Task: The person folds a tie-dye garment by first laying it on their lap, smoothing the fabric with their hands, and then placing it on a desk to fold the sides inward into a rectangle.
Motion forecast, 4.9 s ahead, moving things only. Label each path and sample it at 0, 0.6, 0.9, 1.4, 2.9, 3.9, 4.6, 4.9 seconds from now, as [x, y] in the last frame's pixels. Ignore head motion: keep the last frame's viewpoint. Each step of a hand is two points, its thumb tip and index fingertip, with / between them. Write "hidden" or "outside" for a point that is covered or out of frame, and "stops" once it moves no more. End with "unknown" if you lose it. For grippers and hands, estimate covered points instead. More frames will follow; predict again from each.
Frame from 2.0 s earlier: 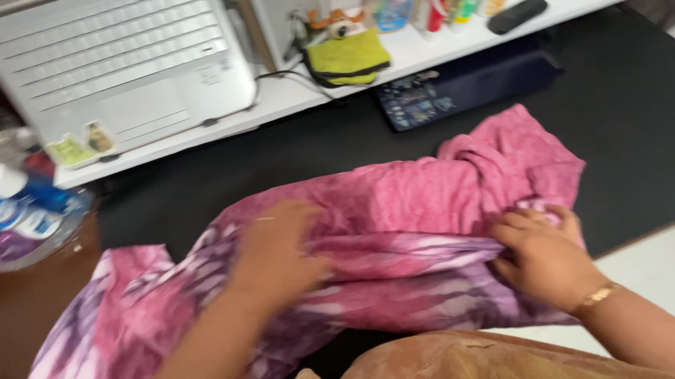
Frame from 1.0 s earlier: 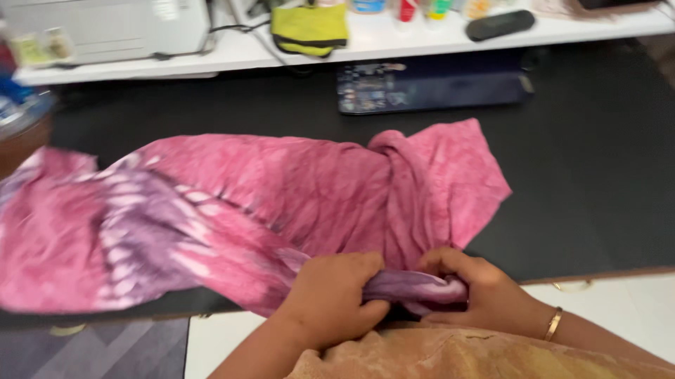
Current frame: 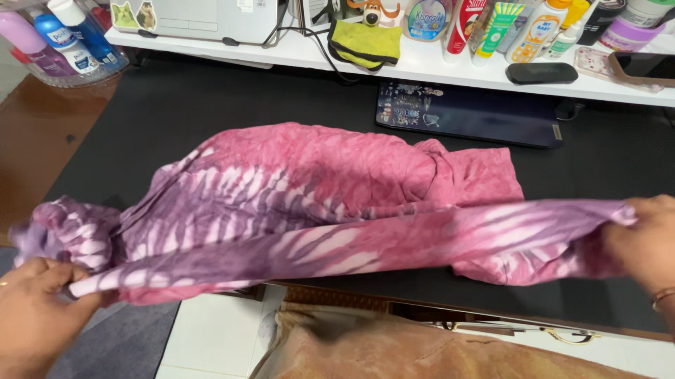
pink and purple tie-dye garment: [316, 211] [358, 224] [347, 236] [282, 295] outside outside outside outside
left hand: [103, 289]/[88, 277] [274, 284]/[270, 262] [214, 277]/[221, 247] [102, 265]/[130, 255] outside [93, 348]/[103, 334] [92, 350]/[102, 345] [57, 311]/[61, 313]
right hand: [591, 230]/[589, 218] [430, 308]/[409, 267] [430, 286]/[415, 270] [380, 349]/[414, 304] outside outside outside outside

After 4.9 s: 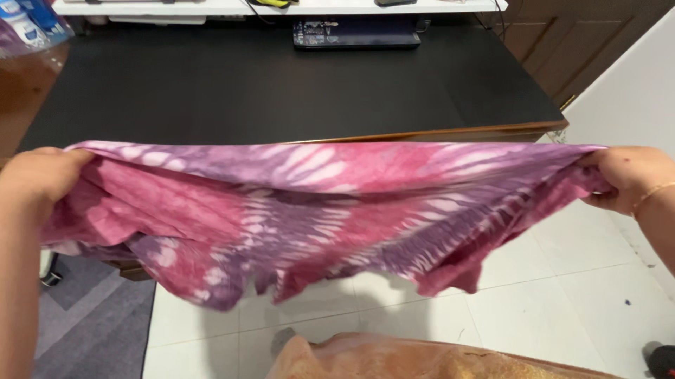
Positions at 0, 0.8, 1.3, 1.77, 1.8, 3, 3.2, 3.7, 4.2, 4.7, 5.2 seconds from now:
pink and purple tie-dye garment: [322, 216] [311, 219] [293, 245] [371, 284] [372, 284] [383, 280] [375, 266] [444, 226] [400, 217] [357, 280] [382, 240]
left hand: [91, 150]/[87, 166] [55, 176]/[70, 184] [280, 160]/[298, 165] [376, 252]/[352, 175] [380, 255]/[361, 183] [373, 262]/[371, 259] [332, 219]/[331, 213] [337, 308]/[340, 300] [297, 141]/[294, 160] [380, 271]/[378, 241] [293, 188]/[289, 173]
right hand: [585, 160]/[578, 162] [568, 171]/[555, 168] [402, 229]/[392, 182] [372, 229]/[366, 210] [375, 228]/[368, 209] [400, 254]/[392, 218] [419, 242]/[420, 215] [546, 133]/[531, 123] [542, 176]/[545, 153] [412, 209]/[403, 215] [487, 175]/[466, 174]

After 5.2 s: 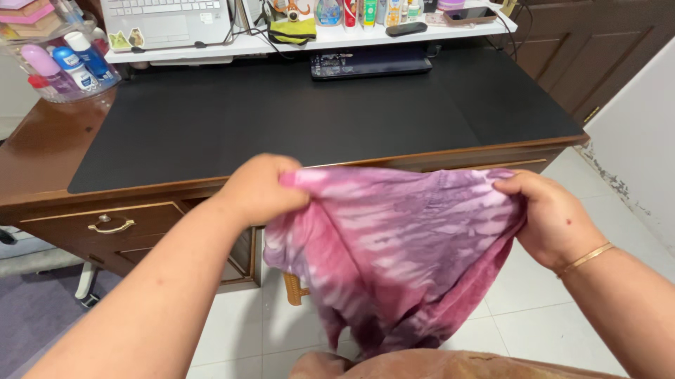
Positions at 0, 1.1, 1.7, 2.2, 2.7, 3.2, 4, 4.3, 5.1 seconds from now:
pink and purple tie-dye garment: [395, 247] [378, 212] [361, 200] [354, 182] [372, 259] [325, 194] [356, 223] [350, 220] [426, 225]
left hand: [309, 200]/[305, 185] [262, 193]/[264, 177] [249, 132]/[258, 118] [264, 9]/[301, 30] [300, 135]/[311, 144] [275, 72]/[295, 81] [249, 121]/[267, 101] [257, 91]/[274, 81] [244, 95]/[252, 86]
right hand: [497, 181]/[476, 180] [532, 119]/[492, 128] [624, 165]/[563, 158] [669, 216]/[581, 217] [570, 248]/[552, 279] [431, 254]/[426, 262] [602, 256]/[575, 270] [606, 301]/[604, 303] outside

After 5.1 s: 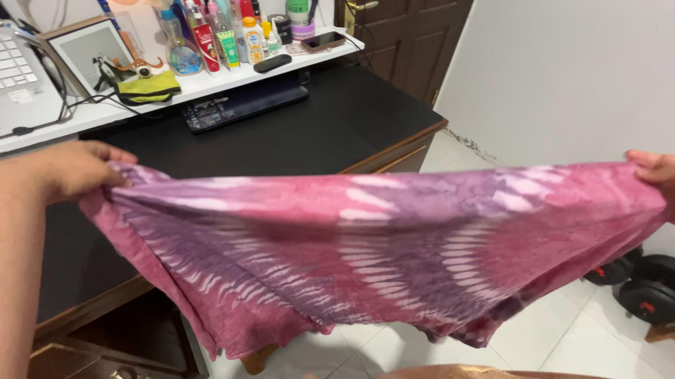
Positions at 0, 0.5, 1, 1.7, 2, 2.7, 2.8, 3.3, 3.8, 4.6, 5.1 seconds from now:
pink and purple tie-dye garment: [369, 247] [318, 265] [285, 306] [273, 334] [278, 331] [304, 313] [296, 312] [282, 310] [269, 314] [295, 366] outside
left hand: [131, 181]/[135, 167] outside outside outside outside outside outside outside outside [267, 261]/[254, 202] [284, 290]/[270, 215]
right hand: [623, 170]/[601, 172] [544, 206]/[533, 217] [436, 134]/[424, 154] [449, 137]/[439, 154] [460, 132]/[448, 147] [474, 130]/[467, 142] [472, 129]/[466, 142] [473, 119]/[458, 127] [474, 113]/[454, 117] [302, 240]/[291, 241] [320, 265]/[311, 255]

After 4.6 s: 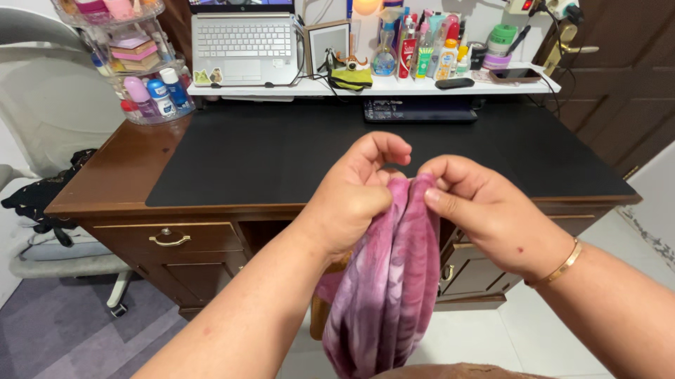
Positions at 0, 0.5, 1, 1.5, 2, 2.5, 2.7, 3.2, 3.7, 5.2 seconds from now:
pink and purple tie-dye garment: [385, 279] [384, 290] [377, 284] [390, 282] [413, 227] [426, 200] [435, 198] [426, 227] [369, 198] [374, 211]
left hand: [396, 197]/[406, 152] [403, 218]/[416, 162] [407, 207]/[419, 149] [391, 186]/[415, 143] [379, 300]/[382, 268] [370, 282]/[382, 242] [383, 277]/[381, 263] [306, 218]/[299, 210] [280, 134]/[271, 122] [237, 137]/[248, 138]
right hand: [429, 192]/[419, 191] [434, 218]/[430, 209] [419, 210]/[395, 194] [420, 192]/[405, 192] [460, 134]/[453, 135] [485, 103]/[477, 104] [496, 94]/[488, 95] [549, 159]/[539, 158] [520, 162]/[514, 165] [511, 131]/[509, 141]

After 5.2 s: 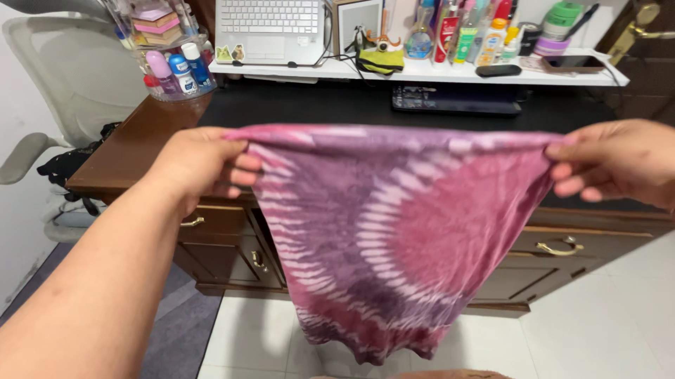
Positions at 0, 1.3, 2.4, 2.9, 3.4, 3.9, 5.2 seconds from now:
pink and purple tie-dye garment: [385, 232] [321, 147] [327, 156] [295, 149] [304, 153] [306, 154] [308, 138]
left hand: [239, 141]/[252, 142] [313, 148]/[309, 126] [271, 150]/[260, 155] [235, 130]/[216, 131] [249, 141]/[234, 118] [257, 108]/[260, 93] [286, 125]/[282, 101]
right hand: [558, 151]/[554, 161] [325, 151]/[333, 125] [386, 168]/[407, 175] [353, 155]/[378, 152] [359, 150]/[379, 138] [357, 120]/[361, 109] [320, 116]/[334, 95]

